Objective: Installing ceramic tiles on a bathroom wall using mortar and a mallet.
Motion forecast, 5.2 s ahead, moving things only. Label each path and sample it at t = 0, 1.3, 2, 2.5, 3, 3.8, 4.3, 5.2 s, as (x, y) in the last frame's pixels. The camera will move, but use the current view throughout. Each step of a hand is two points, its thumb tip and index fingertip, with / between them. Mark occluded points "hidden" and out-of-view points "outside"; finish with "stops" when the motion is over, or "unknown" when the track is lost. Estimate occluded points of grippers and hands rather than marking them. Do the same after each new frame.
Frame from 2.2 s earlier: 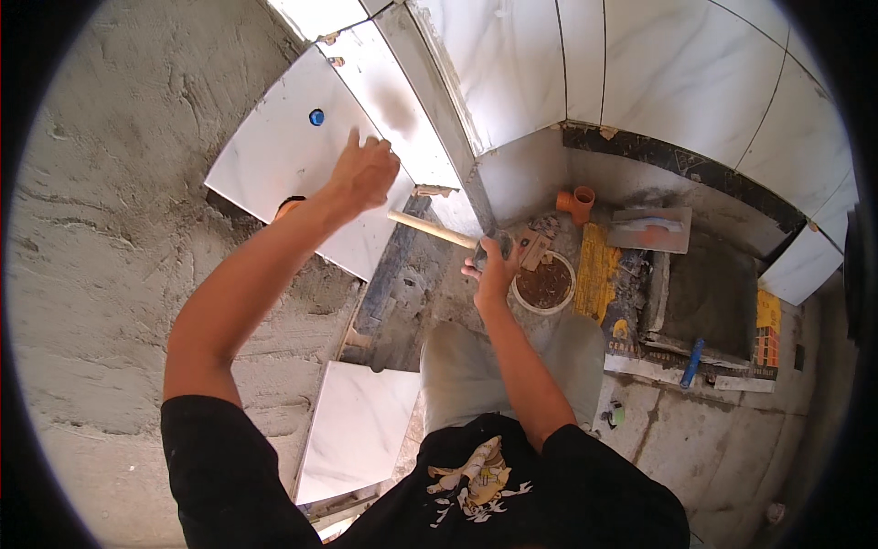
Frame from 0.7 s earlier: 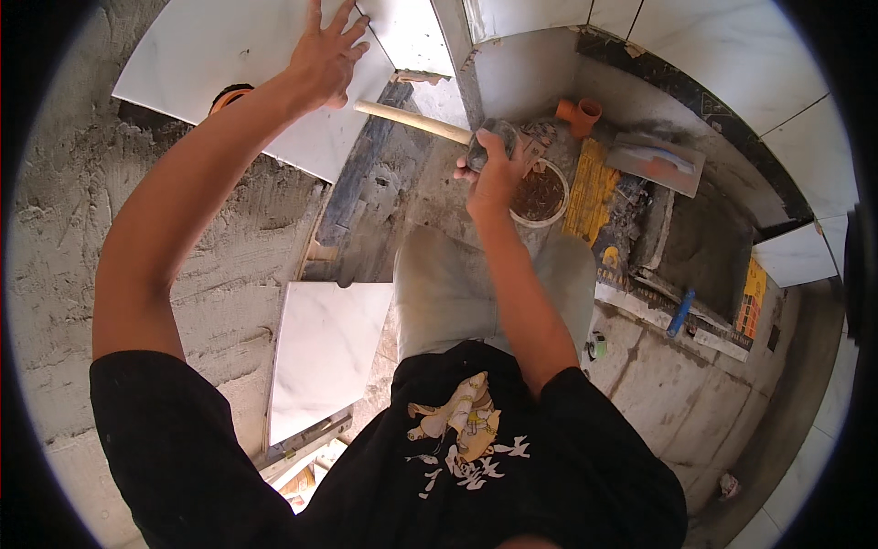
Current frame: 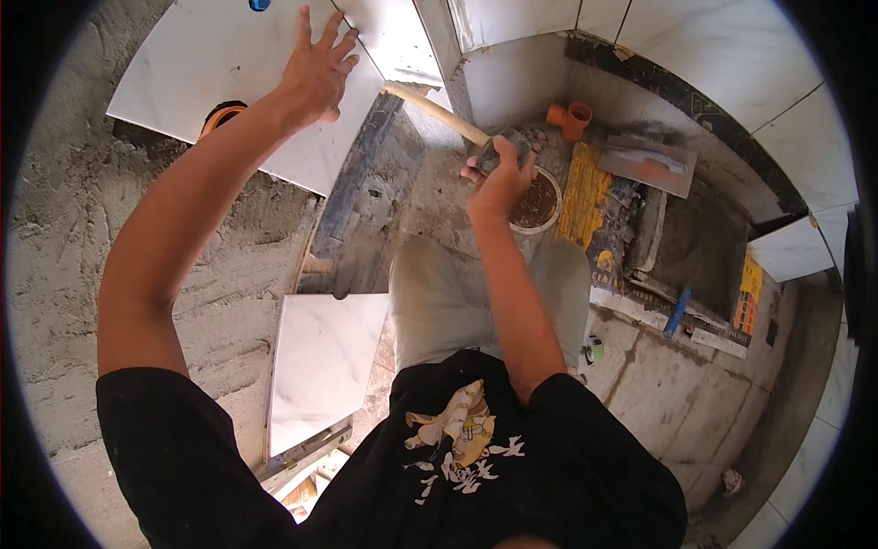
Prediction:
rubber mallet with wooden handle: (472, 135) (450, 152) (473, 248) (468, 262) (455, 276) (470, 251) (456, 253) (463, 246)
green tape measure: (591, 351) (591, 351) (591, 351) (602, 334) (535, 275) (491, 104) (489, 101) outside
left hand: (321, 109)/(355, 55) (326, 113)/(350, 58) (408, 316)/(406, 287) (499, 285)/(488, 286) (542, 234)/(554, 237) (515, 272)/(513, 263) (493, 252)/(499, 248) (491, 245)/(497, 242)
right hand: (491, 136)/(501, 138) (475, 149)/(485, 142) (484, 252)/(504, 236) (596, 330)/(608, 331) (553, 272)/(557, 224) (554, 112)/(544, 76) (526, 109)/(531, 76) outside

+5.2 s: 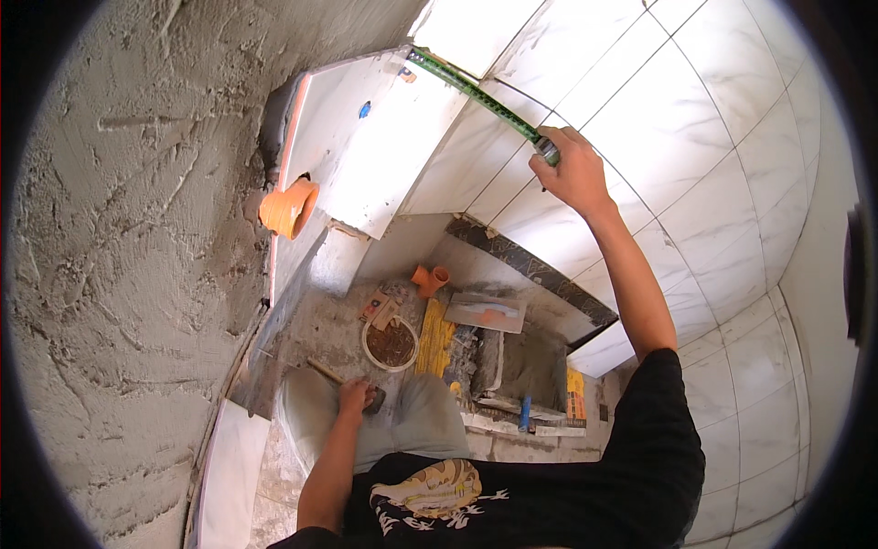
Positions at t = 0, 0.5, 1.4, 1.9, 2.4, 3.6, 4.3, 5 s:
rubber mallet with wooden handle: (340, 382) (341, 381) (357, 391) (357, 391) (347, 390) (483, 197) (498, 206) (496, 207)
green tape measure: (546, 150) (548, 140) (461, 408) (451, 453) (451, 453) hidden hidden hidden
left hand: (365, 382)/(368, 379) (369, 382)/(372, 382) (421, 63)/(448, 42) (320, 53)/(355, 27) (288, 205)/(321, 164) unknown
right hand: (540, 158)/(542, 133) (543, 150)/(544, 126) (448, 412)/(457, 408) (449, 406)/(465, 398) (345, 398)/(366, 388) (458, 205)/(469, 193) (471, 213)/(482, 203) (464, 214)/(476, 200)

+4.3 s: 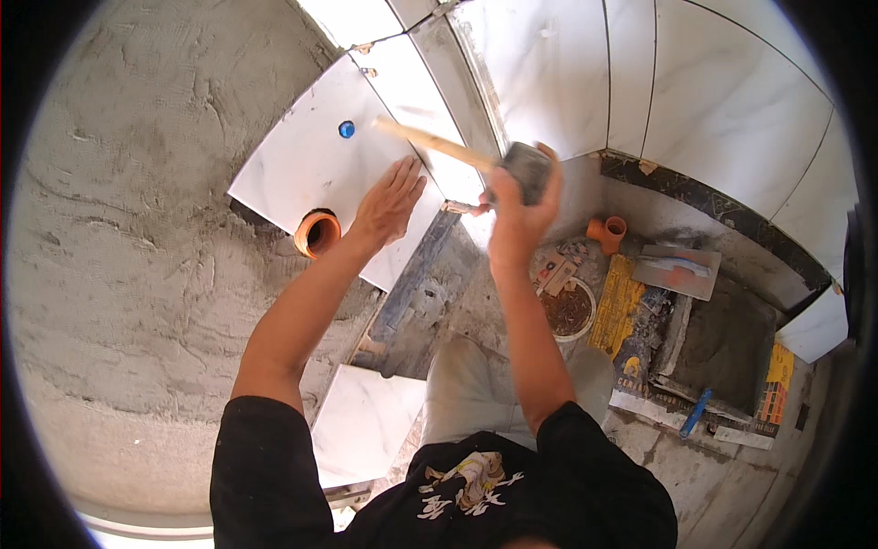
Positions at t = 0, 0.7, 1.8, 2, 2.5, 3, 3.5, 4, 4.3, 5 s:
rubber mallet with wooden handle: (480, 162) (475, 166) (463, 159) (458, 161) (454, 170) (473, 151) (462, 140) (440, 152) (457, 146) (458, 149)
right hand: (505, 169)/(541, 144) (491, 174)/(527, 145) (486, 168)/(522, 139) (481, 168)/(516, 137) (475, 174)/(514, 142) (503, 161)/(537, 137) (487, 148)/(527, 116) (468, 159)/(503, 118) (484, 151)/(523, 121) (480, 149)/(517, 120)

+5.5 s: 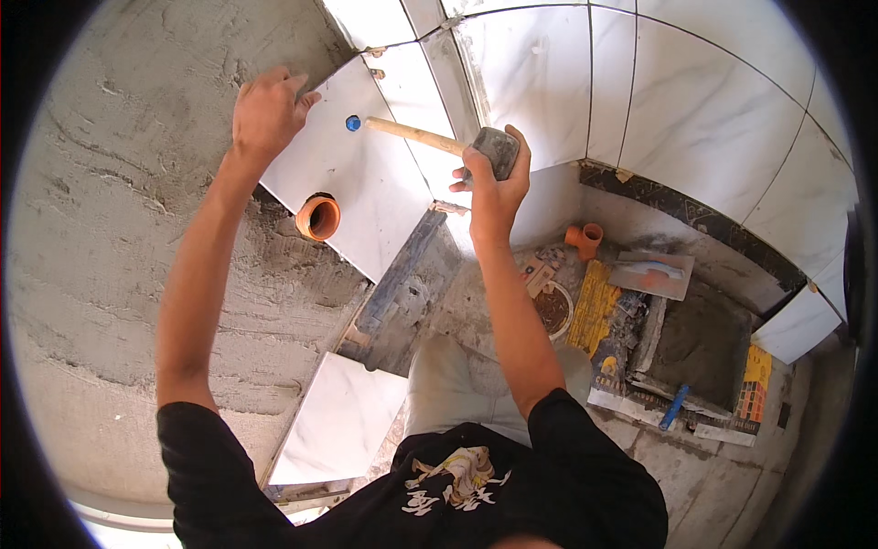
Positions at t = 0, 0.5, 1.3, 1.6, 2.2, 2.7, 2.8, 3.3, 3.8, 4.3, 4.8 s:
rubber mallet with wooden handle: (456, 147) (475, 162) (454, 168) (458, 170) (466, 154) (456, 162) (473, 183) (490, 345) (505, 356) stops
green tape measure: hidden hidden hidden hidden hidden hidden hidden (590, 441) (600, 425) (599, 386) (570, 338)
left hand: (310, 89)/(305, 78) (312, 99)/(308, 94) (312, 98)/(305, 95) (313, 99)/(305, 97) (317, 97)/(311, 93) (318, 97)/(311, 95) (311, 96)/(308, 92) (356, 300)/(345, 317) (423, 397)/(414, 403) (547, 377)/(547, 363) (429, 302)/(438, 299)
right hand: (471, 152)/(505, 127) (487, 169)/(521, 147) (470, 176)/(498, 144) (470, 174)/(504, 143) (488, 157)/(515, 137) (477, 165)/(503, 141) (489, 191)/(513, 155) (484, 376)/(479, 363) (594, 425)/(610, 408) (607, 385)/(605, 367) (601, 347)/(596, 316)

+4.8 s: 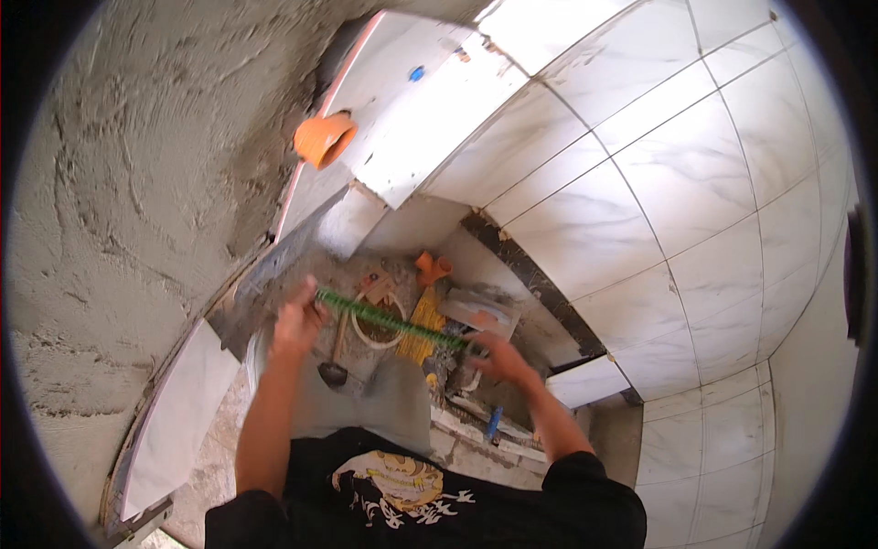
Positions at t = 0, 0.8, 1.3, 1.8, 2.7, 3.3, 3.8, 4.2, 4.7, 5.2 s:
green tape measure: (473, 351) (472, 270) (484, 268) (613, 211) (612, 192) (611, 188) (521, 320) (427, 431) (406, 444) (410, 445)
left hand: (309, 281)/(317, 280) (346, 347)/(345, 346) (346, 341)/(347, 344) (338, 339)/(341, 339) (336, 335)/(339, 334) (340, 339)/(340, 333) (336, 335)/(337, 333) (286, 290)/(280, 287) (262, 238)/(248, 232) (256, 235)/(241, 233)
right hand: (468, 363)/(465, 338) (466, 275)/(474, 260) (479, 272)/(482, 257) (607, 212)/(612, 198) (608, 192)/(613, 179) (606, 190)/(612, 177) (509, 325)/(522, 310) (418, 427)/(431, 426) (398, 436)/(422, 438) (402, 440)/(425, 440)

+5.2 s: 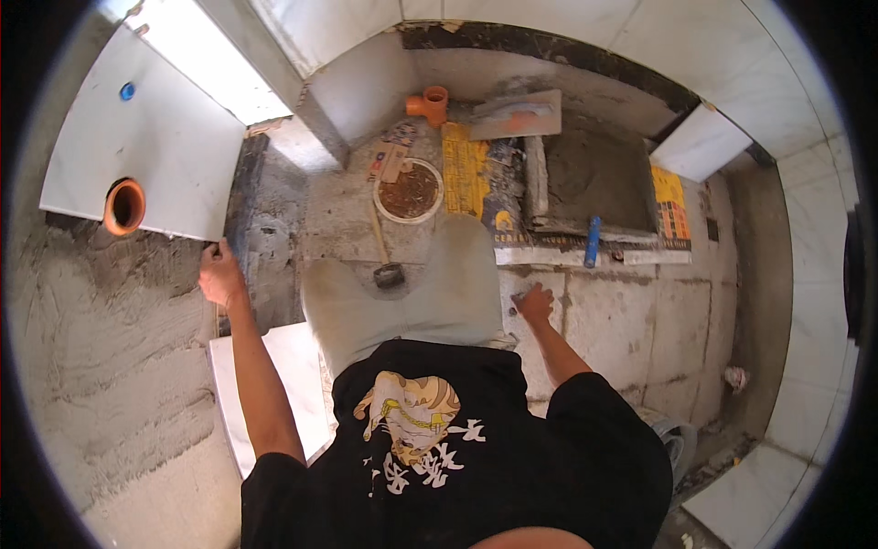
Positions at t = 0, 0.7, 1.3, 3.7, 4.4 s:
left hand: (224, 238)/(219, 245) (351, 307)/(328, 286) (355, 302)/(345, 281) outside outside
right hand: (513, 297)/(540, 287) (451, 260)/(485, 238) (457, 243)/(484, 223) unknown

